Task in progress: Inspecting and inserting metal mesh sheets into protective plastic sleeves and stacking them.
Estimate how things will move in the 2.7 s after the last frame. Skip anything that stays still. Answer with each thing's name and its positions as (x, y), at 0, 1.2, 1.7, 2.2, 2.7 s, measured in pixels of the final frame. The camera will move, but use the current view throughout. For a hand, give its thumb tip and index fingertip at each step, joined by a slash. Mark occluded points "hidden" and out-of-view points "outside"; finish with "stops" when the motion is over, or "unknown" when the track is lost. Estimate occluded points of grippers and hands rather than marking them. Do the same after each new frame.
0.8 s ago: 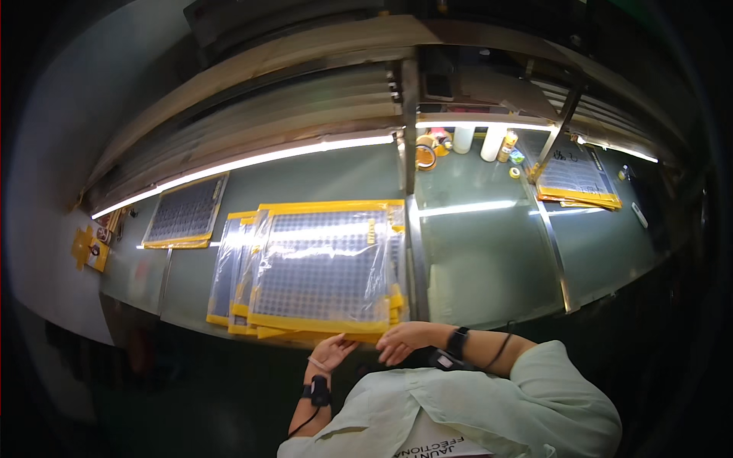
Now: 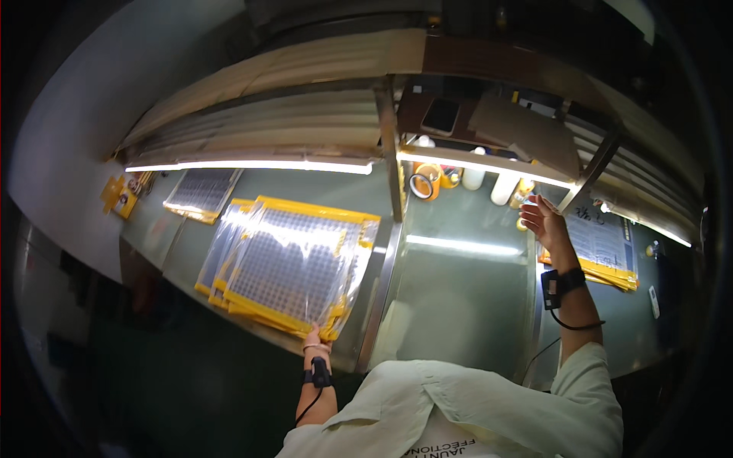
white paper sheets: (525, 132) (520, 134) (527, 134) (529, 132) (460, 301)
left hand: (314, 320)/(323, 323) (348, 331)/(324, 308) unknown
right hand: (541, 197)/(530, 200) (567, 176)/(565, 180) (564, 163)/(557, 167) (551, 161)/(552, 157) (497, 280)/(493, 281)

